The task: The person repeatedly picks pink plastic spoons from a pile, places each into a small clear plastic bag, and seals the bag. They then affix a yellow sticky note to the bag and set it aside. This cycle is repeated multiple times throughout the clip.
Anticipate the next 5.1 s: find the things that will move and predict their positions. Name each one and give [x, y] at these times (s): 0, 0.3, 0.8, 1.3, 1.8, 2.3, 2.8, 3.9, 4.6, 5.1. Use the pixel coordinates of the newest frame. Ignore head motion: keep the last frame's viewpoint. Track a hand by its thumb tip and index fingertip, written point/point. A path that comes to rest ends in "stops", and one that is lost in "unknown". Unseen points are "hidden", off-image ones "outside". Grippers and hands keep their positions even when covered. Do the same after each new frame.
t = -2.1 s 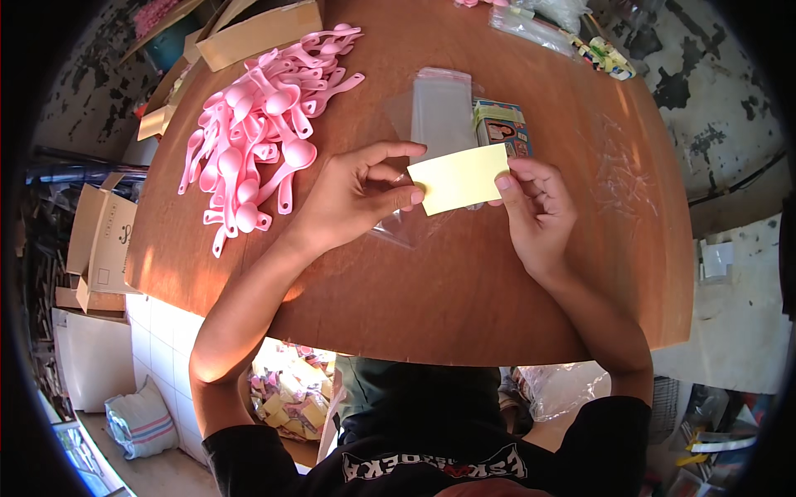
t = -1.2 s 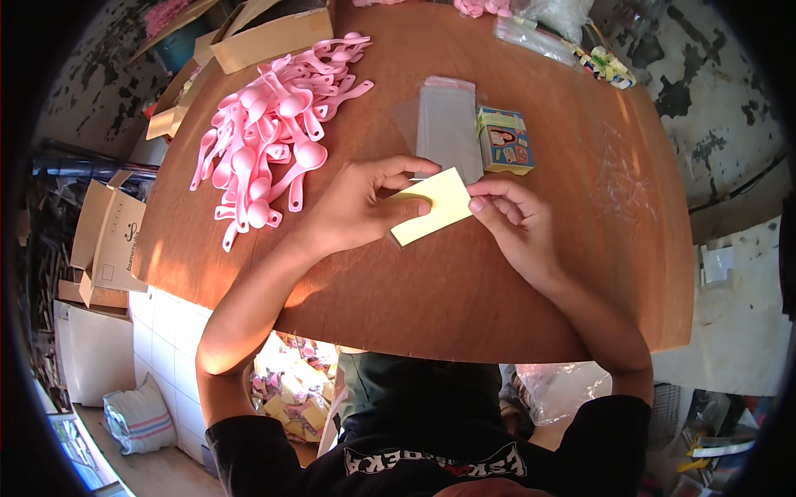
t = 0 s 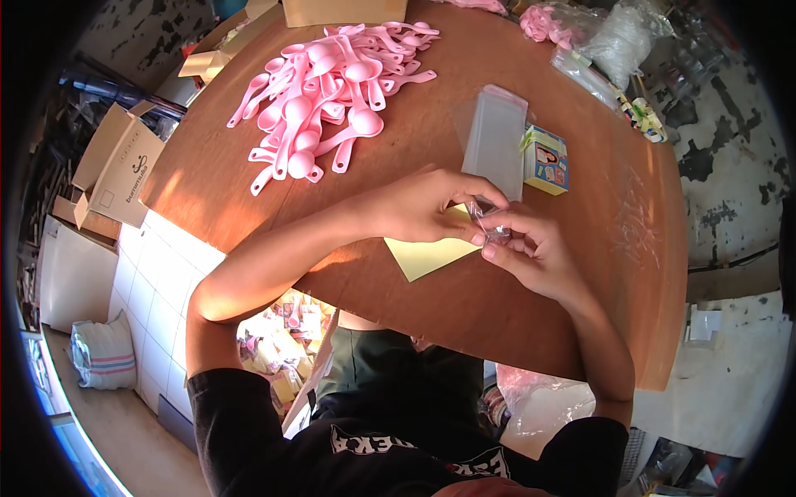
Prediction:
yellow paper card: [432, 248] [455, 245] [462, 246] [462, 248] [453, 238] [440, 235] [451, 263] [447, 276] [460, 268] [468, 268]
clear plastic bag: [463, 237] [483, 226] [499, 232] [492, 237] [481, 222] [469, 220] [487, 248] [487, 255] [500, 256] [508, 258]
pink plastic spoon: [409, 80] [409, 80] [409, 80] [419, 86] [575, 141] [574, 243] [542, 265] [541, 242] stops
left hand: [484, 242]/[504, 208] [496, 229]/[510, 196] [507, 239]/[528, 217] [505, 240]/[524, 216] [494, 225]/[509, 198] [481, 219]/[491, 195] [485, 258]/[502, 228] [489, 265]/[510, 224] [444, 451]/[496, 413] [478, 417]/[533, 399]
right hand: [488, 247]/[479, 226] [529, 223]/[525, 209] [485, 132]/[482, 119] [438, 89]/[436, 82] [610, 160]/[604, 152] [616, 237]/[598, 226] [567, 242]/[546, 240] [574, 237]/[572, 228] [575, 238]/[569, 233] [583, 241]/[573, 237]

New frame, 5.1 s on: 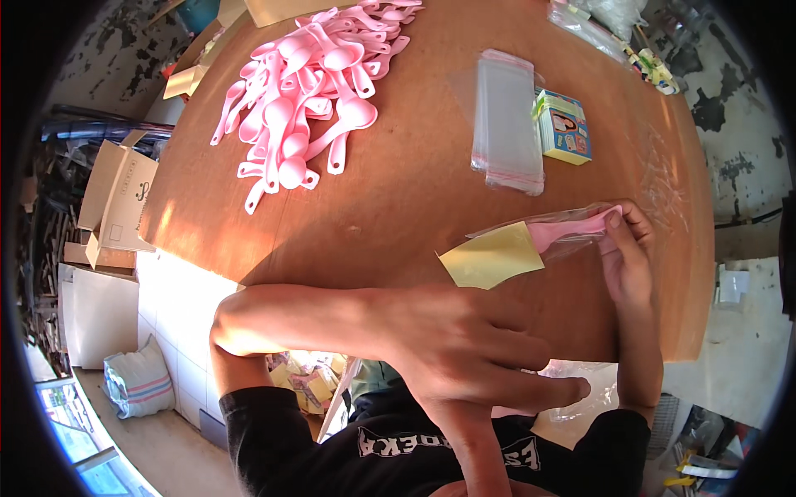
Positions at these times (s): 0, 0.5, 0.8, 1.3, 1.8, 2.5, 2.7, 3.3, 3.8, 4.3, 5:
yellow paper card: [493, 256] [525, 240] [537, 153] [505, 276] [491, 272] [474, 288] [501, 266] [496, 257] [496, 255] [497, 242] [525, 175]
clear plastic bag: [535, 241] [560, 216] [567, 134] [523, 228] [512, 225] [524, 245] [529, 211] [525, 212] [523, 209] [528, 200] [532, 134]
pink plastic spoon: [570, 229] [598, 200] [561, 145] [519, 232] [507, 224] [502, 249] [504, 221] [500, 218] [499, 215] [500, 207] [530, 144]
clear adhesive backing strip: hidden hidden hidden hidden hidden hidden [614, 147] [683, 205] hidden hidden hidden
left hand: [515, 439]/[573, 423] [487, 142]/[501, 114] [478, 129]/[487, 115] [524, 191]/[537, 126] [522, 172]/[533, 142] [519, 203]/[540, 182] [508, 165]/[523, 133] [509, 161]/[522, 125] [506, 159]/[516, 126] [505, 160]/[515, 118] [519, 176]/[504, 87]
right hand: [615, 216]/[603, 212] [639, 180]/[635, 173] [633, 108]/[629, 90] [570, 143]/[561, 140] [560, 157]/[568, 146] [582, 179]/[578, 174] [664, 131]/[644, 123] [690, 204]/[690, 197] [706, 199]/[702, 190] [582, 196]/[564, 162] [578, 102]/[573, 100]

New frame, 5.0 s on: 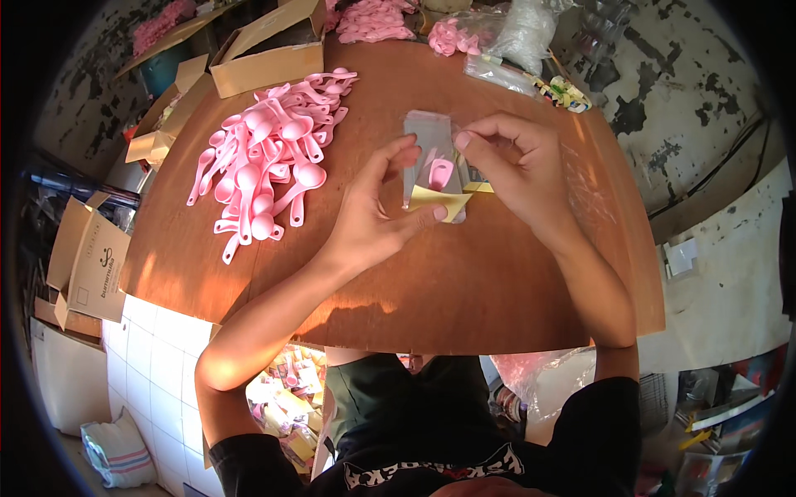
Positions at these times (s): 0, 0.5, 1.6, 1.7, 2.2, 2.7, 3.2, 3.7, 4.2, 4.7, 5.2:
yellow paper card: [439, 203] [438, 229] [447, 250] [450, 251] [445, 251] [443, 258] [441, 247] [439, 226] [370, 453] hidden hidden
clear plastic bag: [439, 171] [439, 198] [447, 234] [450, 234] [448, 237] [444, 244] [442, 233] [441, 212] [366, 444] hidden hidden
pink plastic spoon: [439, 179] [441, 194] [443, 211] [446, 211] [445, 215] [441, 220] [442, 211] [442, 188] [362, 438] hidden hidden
left hand: [437, 206]/[416, 141] [441, 218]/[442, 194] [418, 190]/[426, 179] [420, 192]/[428, 180] [412, 204]/[430, 199] [417, 211]/[422, 205] [420, 206]/[422, 177] [428, 210]/[421, 158] [341, 435]/[364, 423] [303, 413]/[304, 383] [413, 210]/[438, 186]
right hand: [467, 140]/[464, 139] [470, 192]/[462, 188] [481, 201]/[471, 189] [482, 202]/[473, 190] [485, 212]/[474, 205] [483, 224]/[471, 212] [468, 224]/[467, 205] [468, 212]/[478, 167] [475, 214]/[477, 183] [453, 220]/[452, 198] [439, 243]/[439, 206]

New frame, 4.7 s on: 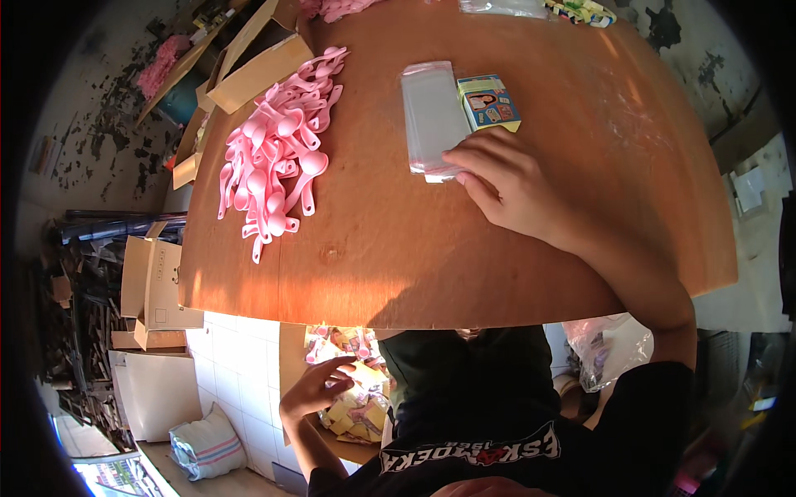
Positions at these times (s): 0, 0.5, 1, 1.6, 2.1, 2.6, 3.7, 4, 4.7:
yellow paper card: [489, 104] [489, 104] [480, 104] [467, 121] [437, 160] [437, 163] [402, 209] stops
clear plastic bag: [434, 119] [434, 119] [425, 126] [385, 152] [400, 187] [402, 198] [414, 203] stops
left hand: [354, 389]/[355, 359] [408, 175]/[425, 142] [400, 161]/[406, 141] [385, 152]/[374, 125] [419, 181]/[421, 151] [422, 183]/[419, 148] [423, 202]/[425, 167] [426, 197]/[428, 158] [418, 199]/[422, 171]
right hand: [463, 175]/[452, 151] [453, 203]/[446, 161] [503, 130]/[493, 108] [520, 122]/[523, 112] [482, 143]/[483, 135] [487, 143]/[484, 132] [455, 205]/[437, 187] [457, 209]/[438, 185] [462, 203]/[446, 181]

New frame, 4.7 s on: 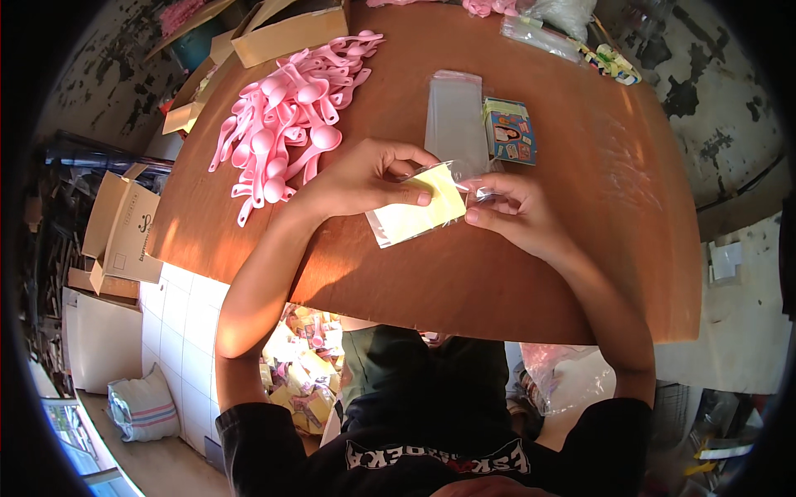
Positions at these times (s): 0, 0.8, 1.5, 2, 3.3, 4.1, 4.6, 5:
yellow paper card: [419, 205] [418, 208] [425, 199] [418, 251] [419, 250] [411, 251] stops
clear plastic bag: [438, 199] [441, 200] [449, 183] [446, 216] [447, 218] [438, 226] stops
pink plastic spoon: hidden hidden hidden hidden [449, 99] [536, 169] [522, 160] [491, 175]
left hand: [431, 200]/[438, 174] [433, 199]/[444, 170] [434, 189]/[444, 162] [468, 225]/[481, 201] [465, 219]/[475, 195] [463, 209]/[470, 194] [461, 212]/[472, 196] [464, 211]/[474, 200]
right hand: [470, 214]/[459, 189] [474, 208]/[464, 199] [501, 177]/[495, 162] [497, 147]/[491, 125] [447, 101]/[448, 55] [547, 175]/[594, 149] [536, 163]/[571, 135] [511, 174]/[531, 141]

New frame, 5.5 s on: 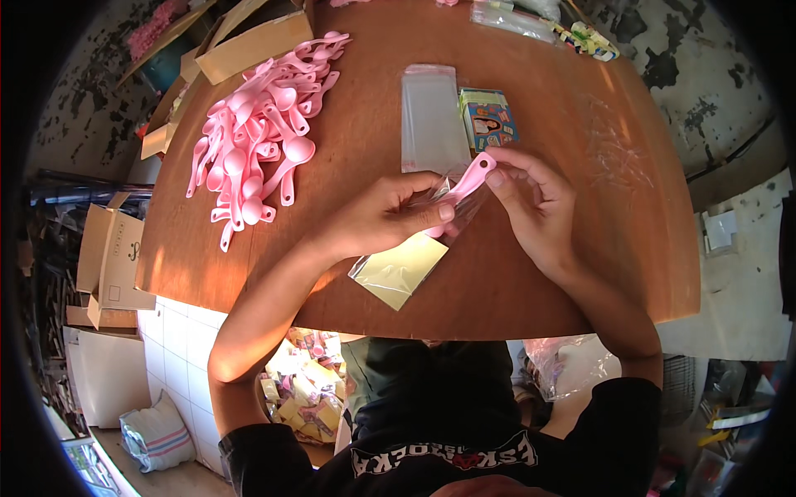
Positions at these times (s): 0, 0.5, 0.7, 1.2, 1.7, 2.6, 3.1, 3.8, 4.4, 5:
yellow paper card: [399, 268] [420, 250] [459, 185] [423, 200] [419, 278] [406, 301] [424, 269] [419, 275] [425, 198] [438, 190]
clear plastic bag: [425, 237] [449, 214] [486, 145] [445, 157] [432, 238] [432, 263] [437, 226] [434, 231] [425, 165] [451, 153]
pink plastic spoon: [459, 194] [463, 188] [497, 144] [442, 183] [436, 238] [441, 266] [448, 227] [445, 233] [434, 170] [453, 157]
clear adhesive backing strip: hidden hidden hidden hidden hidden [470, 193] [602, 138] hidden hidden hidden
left hand: [453, 213]/[461, 205] [455, 214]/[468, 184] [449, 219]/[453, 152] [408, 166]/[408, 110] [432, 177]/[449, 172] [444, 220]/[466, 205] [433, 180]/[443, 159] [432, 183]/[442, 161] [384, 155]/[364, 96] [449, 201]/[445, 165]
right hand: [491, 174]/[490, 155] [504, 160]/[491, 145] [547, 82]/[529, 63] [493, 118]/[478, 99] [478, 171]/[466, 164] [480, 194]/[477, 195] [612, 123]/[606, 124] [661, 130]/[656, 118] [437, 124]/[429, 123] [461, 90]/[446, 86]

